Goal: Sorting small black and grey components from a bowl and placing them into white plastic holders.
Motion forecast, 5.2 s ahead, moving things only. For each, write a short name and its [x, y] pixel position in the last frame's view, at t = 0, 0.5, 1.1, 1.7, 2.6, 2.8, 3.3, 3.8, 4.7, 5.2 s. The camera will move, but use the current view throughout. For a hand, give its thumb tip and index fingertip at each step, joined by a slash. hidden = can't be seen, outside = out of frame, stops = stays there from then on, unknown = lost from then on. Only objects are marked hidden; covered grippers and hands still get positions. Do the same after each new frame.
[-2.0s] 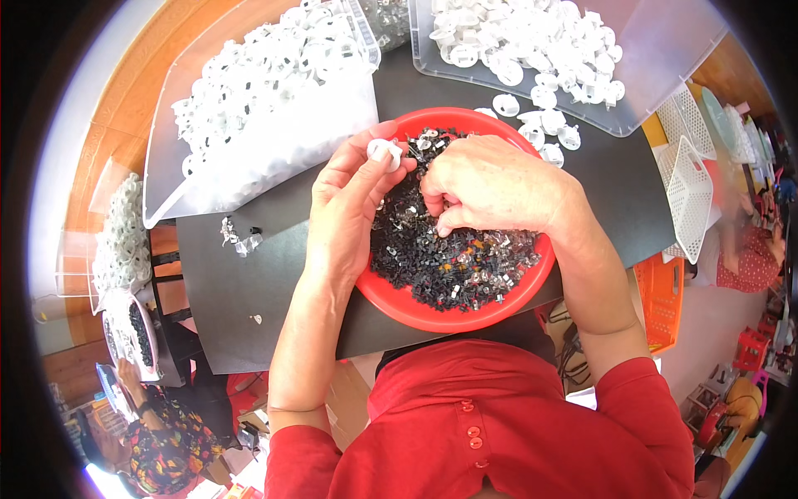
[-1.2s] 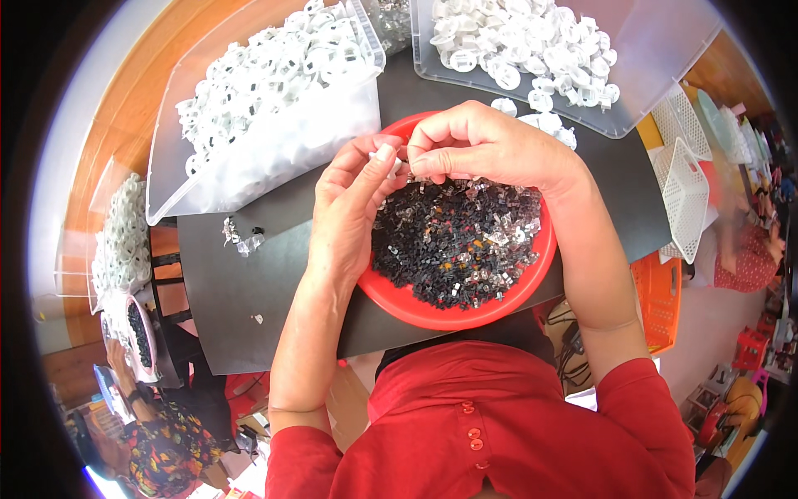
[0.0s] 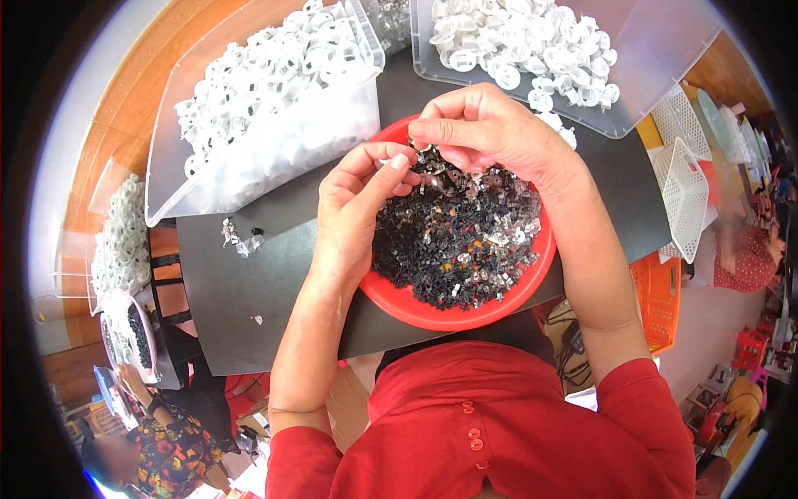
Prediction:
left hand: [399, 158]/[407, 152] [389, 149]/[399, 146] [386, 144]/[393, 143] [386, 144]/[395, 143] [397, 156]/[408, 161] [395, 157]/[406, 163] [396, 162]/[402, 159] [401, 164]/[405, 159] [402, 161]/[406, 158] [408, 167]/[410, 163]
right hand: [412, 130]/[424, 154] [408, 134]/[417, 147] [434, 252]/[447, 231] [426, 240]/[438, 230] [416, 142]/[410, 144] [422, 147]/[415, 143] [426, 148]/[421, 142] [419, 156]/[412, 145] [422, 151]/[413, 144] [423, 154]/[421, 147]

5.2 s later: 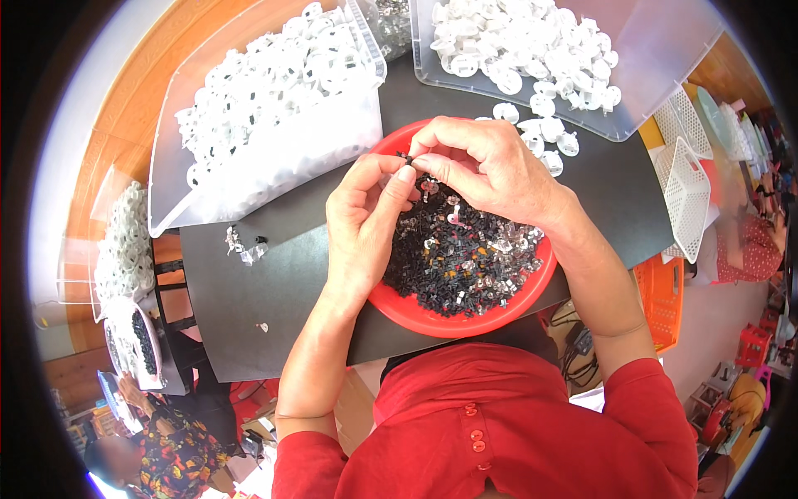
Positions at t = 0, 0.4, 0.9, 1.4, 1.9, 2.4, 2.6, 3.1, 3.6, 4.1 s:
white round plastic holder: hidden hidden hidden [403, 190] [407, 173] [402, 166] [406, 164] [413, 162] stops
small black component: [408, 160] [407, 162] [407, 162] [412, 157] [413, 156] [412, 156] [413, 152] [416, 146] [414, 145] [409, 155]
left hand: [411, 175]/[413, 170] [402, 169]/[415, 174] [405, 173]/[418, 182] [401, 171]/[419, 178] [410, 171]/[415, 151] [396, 166]/[406, 144] [397, 166]/[408, 143] [402, 169]/[410, 144] stops
right hand: [426, 162]/[424, 155] [427, 163]/[424, 157] [426, 162]/[426, 155] [429, 156]/[434, 151] [432, 157]/[434, 155] [430, 156]/[432, 154] [430, 152]/[434, 150] [430, 146]/[435, 143] [430, 149]/[431, 145] [424, 157]/[428, 153]

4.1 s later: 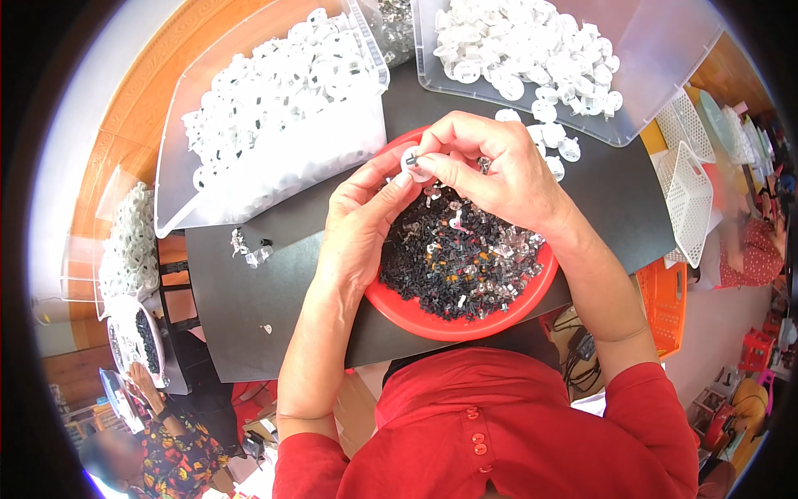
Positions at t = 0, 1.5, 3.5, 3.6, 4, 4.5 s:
white round plastic holder: [416, 163] [403, 177] [410, 165] [409, 166] [405, 171] [406, 164]
left hand: [409, 174]/[410, 148] [395, 173]/[408, 153] [402, 172]/[401, 147] [401, 172]/[401, 148] [410, 183]/[398, 160] [409, 179]/[400, 151]
right hand: [426, 163]/[431, 159] [434, 159]/[429, 154] [427, 168]/[425, 162] [426, 168]/[423, 162] [425, 170]/[420, 177] [424, 166]/[426, 165]

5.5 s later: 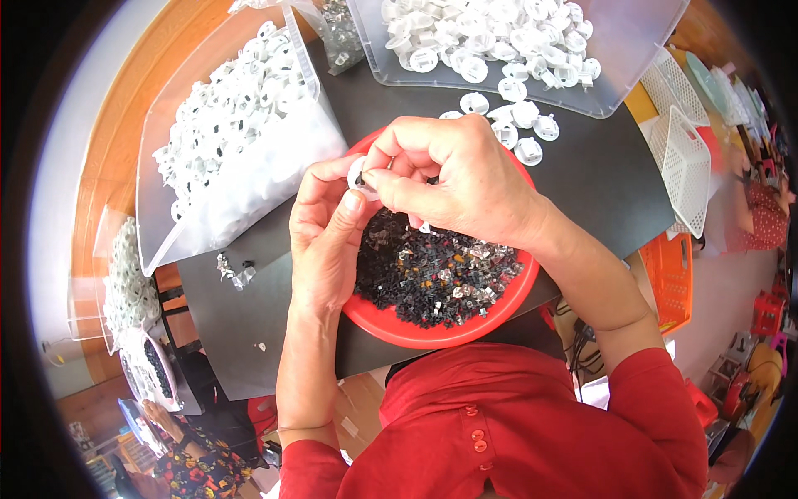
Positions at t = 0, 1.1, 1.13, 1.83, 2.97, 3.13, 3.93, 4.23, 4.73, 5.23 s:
white round plastic holder: [362, 178] [381, 187] [385, 188] hidden hidden hidden hidden hidden hidden hidden
left hand: [361, 197]/[354, 161] [380, 200]/[374, 168] [383, 201]/[377, 169] outside unknown
right hand: [376, 180]/[380, 176] [393, 123]/[390, 140] [398, 109]/[393, 128] [419, 80]/[410, 104] [401, 89]/[396, 115] [400, 87]/[397, 112] [402, 82]/[397, 107] [446, 107]/[377, 144] [382, 177]/[386, 175] [373, 204]/[364, 166]

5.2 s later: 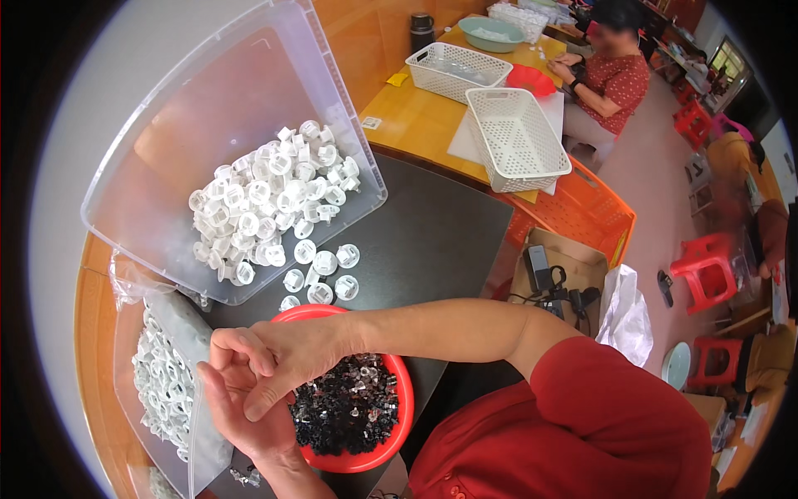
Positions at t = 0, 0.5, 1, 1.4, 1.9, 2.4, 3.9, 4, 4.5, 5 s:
white round plastic holder: hidden hidden hidden hidden hidden hidden [350, 301] [339, 332] [297, 387] [308, 385]
left hand: [195, 356]/[240, 349] [191, 353]/[211, 338] [268, 333]/[253, 299] [269, 332]/[254, 307] [268, 340]/[257, 310] [277, 329]/[252, 297] [304, 381]/[297, 364] [315, 385]/[299, 358] [294, 402]/[278, 364] [294, 385]/[291, 357]
right hand: [255, 422]/[247, 392] [227, 375]/[228, 361] [227, 301]/[263, 345] [222, 307]/[251, 358] [239, 254]/[241, 340] [236, 254]/[238, 333] [359, 274]/[348, 304] [345, 307]/[332, 337] [301, 364]/[304, 390] [303, 378]/[317, 365]

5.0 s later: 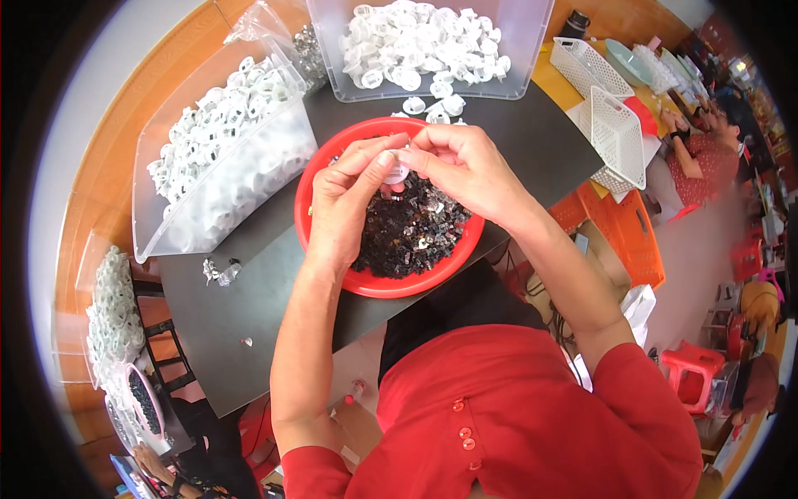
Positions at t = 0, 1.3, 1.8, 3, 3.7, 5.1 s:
white round plastic holder: [395, 170] [354, 146] [376, 175] [352, 174] [343, 145] [339, 148]
small silver metal clip: hidden hidden [389, 172] [347, 135] [348, 141] [343, 146]
left hand: [388, 157]/[400, 136] [332, 139]/[354, 120] [373, 148]/[387, 153] [341, 149]/[348, 145] [326, 143]/[336, 130] [334, 154]/[334, 132]
right hand: [403, 154]/[411, 163] [434, 220]/[440, 218] [405, 170]/[407, 164] [358, 131]/[364, 132] [358, 138]/[363, 133] [355, 138]/[355, 136]

